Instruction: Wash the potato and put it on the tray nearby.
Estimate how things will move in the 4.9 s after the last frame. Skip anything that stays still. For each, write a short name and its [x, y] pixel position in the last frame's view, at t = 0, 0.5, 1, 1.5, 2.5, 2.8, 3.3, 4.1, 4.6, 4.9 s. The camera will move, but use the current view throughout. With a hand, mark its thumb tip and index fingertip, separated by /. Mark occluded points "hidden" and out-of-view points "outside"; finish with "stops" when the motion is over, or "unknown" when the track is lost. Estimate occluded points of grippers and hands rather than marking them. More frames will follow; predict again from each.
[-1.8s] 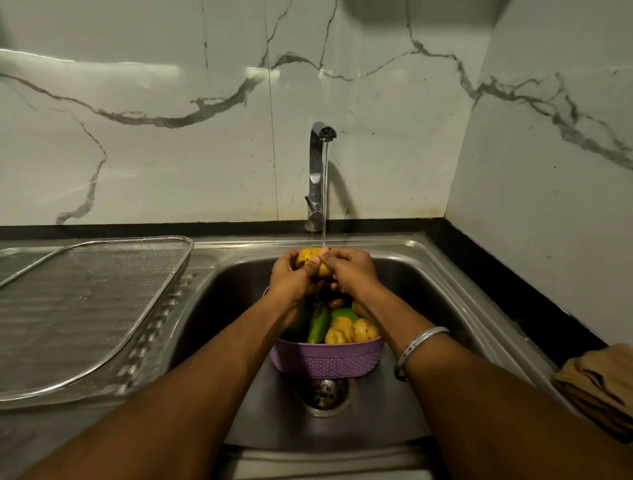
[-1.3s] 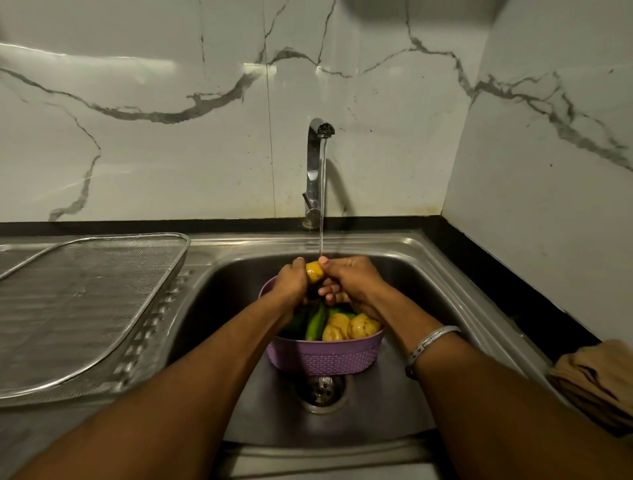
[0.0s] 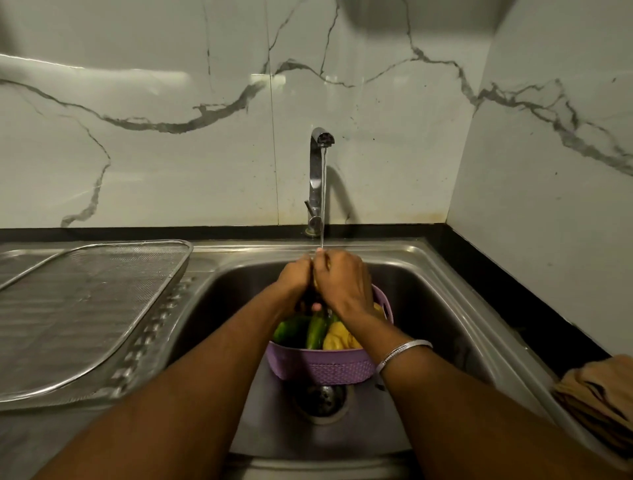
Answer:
yellow potato: [313, 271] [328, 278] [315, 254] [326, 270] hidden hidden hidden [321, 257] [321, 270] [322, 271]
left hand: [309, 256]/[323, 278] [324, 250]/[321, 262] [298, 239]/[314, 264] [314, 243]/[319, 269] [328, 265]/[339, 275] [320, 266]/[323, 277] [312, 254]/[322, 264] [306, 237]/[328, 249] [321, 252]/[322, 267] [315, 248]/[325, 268]
right hand: [323, 246]/[323, 266] [330, 260]/[322, 282] [319, 238]/[317, 247] [339, 244]/[330, 270] [334, 254]/[331, 253] [308, 251]/[299, 264] [313, 245]/[303, 254] [325, 252]/[327, 248] [319, 275]/[313, 277] [327, 258]/[324, 261]

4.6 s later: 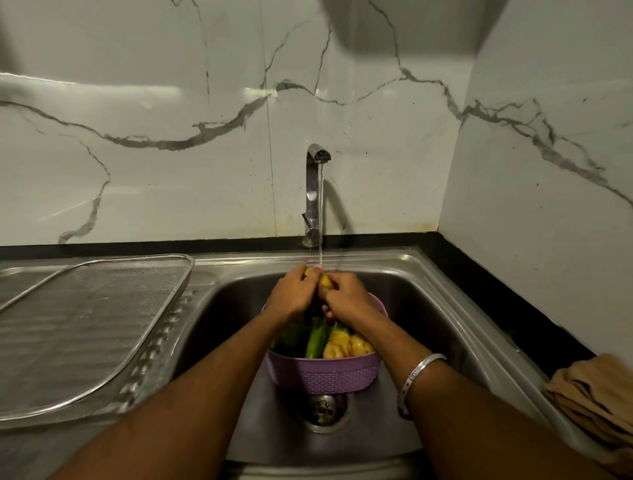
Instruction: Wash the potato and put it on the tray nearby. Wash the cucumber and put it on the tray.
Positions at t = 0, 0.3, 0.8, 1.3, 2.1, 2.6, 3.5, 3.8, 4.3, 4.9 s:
yellow potato: [319, 280] [321, 282] [321, 271] [335, 282] [343, 285] [325, 288] outside stops
small green cucumber: [316, 340] [316, 340] [316, 340] [316, 340] [316, 340] [316, 340] [316, 340] [316, 340] [320, 304] [320, 292]
left hand: [320, 263]/[320, 278] [313, 259]/[323, 278] [309, 253]/[316, 265] [326, 263]/[327, 281] [335, 262]/[342, 283] [325, 280]/[320, 277] [9, 358]/[29, 354] [108, 307]/[114, 292] [319, 267]/[322, 271] [308, 268]/[326, 277]
right hand: [318, 285]/[312, 288] [325, 268]/[322, 271] [334, 259]/[317, 286] [344, 259]/[341, 281] [359, 257]/[362, 274] [352, 259]/[341, 290] [310, 329]/[312, 324] [307, 332]/[312, 327] [326, 285]/[331, 303] [313, 266]/[307, 274]

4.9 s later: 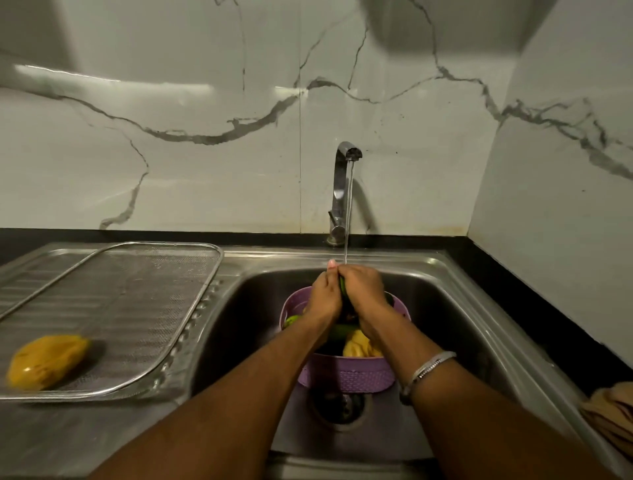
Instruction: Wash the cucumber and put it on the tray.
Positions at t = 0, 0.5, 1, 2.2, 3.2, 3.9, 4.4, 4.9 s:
left hand: [332, 266]/[350, 276] [350, 277]/[359, 282] [332, 274]/[351, 282] [328, 269]/[345, 287] [331, 283]/[346, 294] [324, 283]/[347, 294] [332, 273]/[344, 287] [337, 270]/[350, 282]
right hand: [337, 264]/[331, 271] [353, 266]/[346, 269] [340, 268]/[338, 267] [338, 272]/[335, 278] [342, 267]/[343, 273] [340, 270]/[336, 271] [338, 274]/[336, 279] [345, 263]/[343, 274]

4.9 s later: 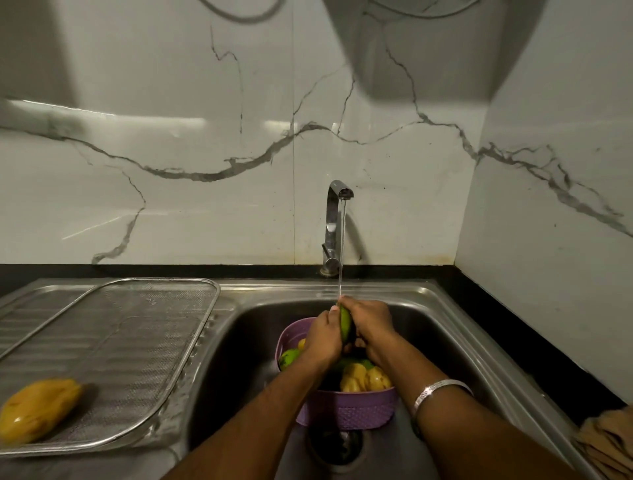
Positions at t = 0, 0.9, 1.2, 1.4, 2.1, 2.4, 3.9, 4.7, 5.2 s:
small green cucumber: [344, 323] [343, 321] [340, 319] [335, 299] [352, 308] [347, 325] [337, 323] [349, 316] [348, 318]
left hand: [332, 303]/[345, 314] [327, 305]/[346, 329] [326, 304]/[346, 323] [330, 302]/[338, 297] [333, 304]/[342, 325] [339, 307]/[350, 323] [331, 298]/[341, 315] [343, 294]/[353, 307] [337, 292]/[346, 309]
right hand: [339, 296]/[337, 307] [339, 296]/[339, 307] [343, 303]/[335, 305] [335, 304]/[330, 290] [343, 296]/[348, 297] [345, 294]/[332, 303] [337, 301]/[329, 312] [344, 300]/[340, 307] [335, 298]/[336, 310]

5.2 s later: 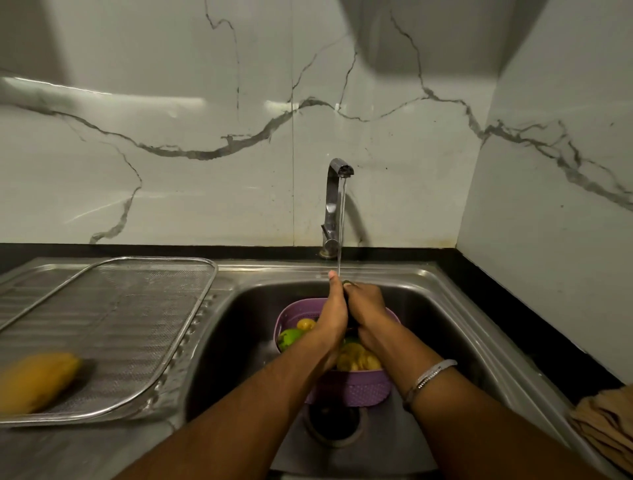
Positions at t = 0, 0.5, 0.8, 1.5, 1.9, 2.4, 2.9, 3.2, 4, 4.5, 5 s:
small green cucumber: [346, 299] [342, 301] [344, 303] [341, 308] [343, 307] [344, 300] [343, 300] [343, 301] [333, 294] [346, 309] [344, 309]
left hand: [335, 273]/[344, 291] [334, 274]/[366, 290] [335, 273]/[355, 289] [333, 283]/[350, 292] [332, 285]/[338, 285] [344, 288]/[345, 294] [329, 286]/[344, 298] [331, 282]/[343, 292] [325, 275]/[332, 268] [347, 295]/[348, 300] [341, 283]/[328, 305]
right hand: [333, 278]/[334, 291] [334, 290]/[324, 296] [340, 284]/[334, 290] [334, 285]/[328, 291] [340, 274]/[334, 289] [342, 287]/[330, 290] [343, 282]/[329, 292] [344, 285]/[332, 296] [336, 270]/[325, 285] [346, 327]/[359, 266] [335, 326]/[343, 256]

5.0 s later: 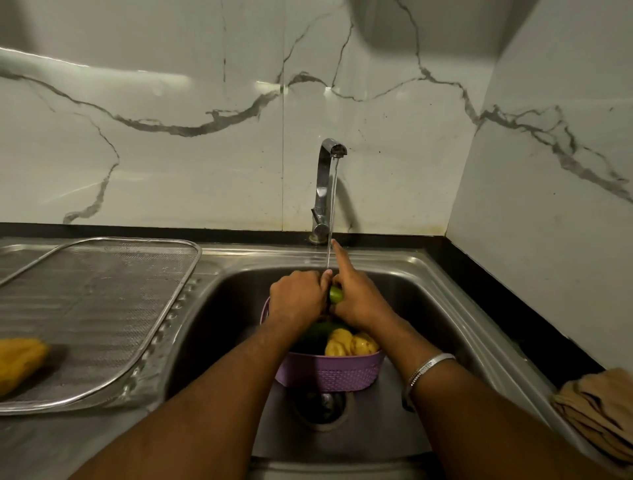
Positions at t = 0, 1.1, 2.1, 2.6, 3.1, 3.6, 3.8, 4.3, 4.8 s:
small green cucumber: [333, 295] [327, 272] [340, 280] [329, 278] [325, 278] [340, 287] [349, 265] [345, 254] [341, 296]
left hand: [331, 269]/[317, 290] [317, 257]/[317, 256] [328, 261]/[335, 289] [318, 265]/[335, 277] [328, 285]/[327, 263] [350, 294]/[345, 270] [356, 276]/[353, 249] [356, 263]/[353, 235] [353, 300]/[353, 280]
right hand: [324, 312]/[334, 241] [312, 294]/[319, 297] [341, 293]/[333, 270] [331, 260]/[328, 252] [329, 273]/[326, 262] [352, 266]/[344, 277] [361, 243]/[351, 247] [366, 222]/[354, 230] [352, 267]/[350, 285]

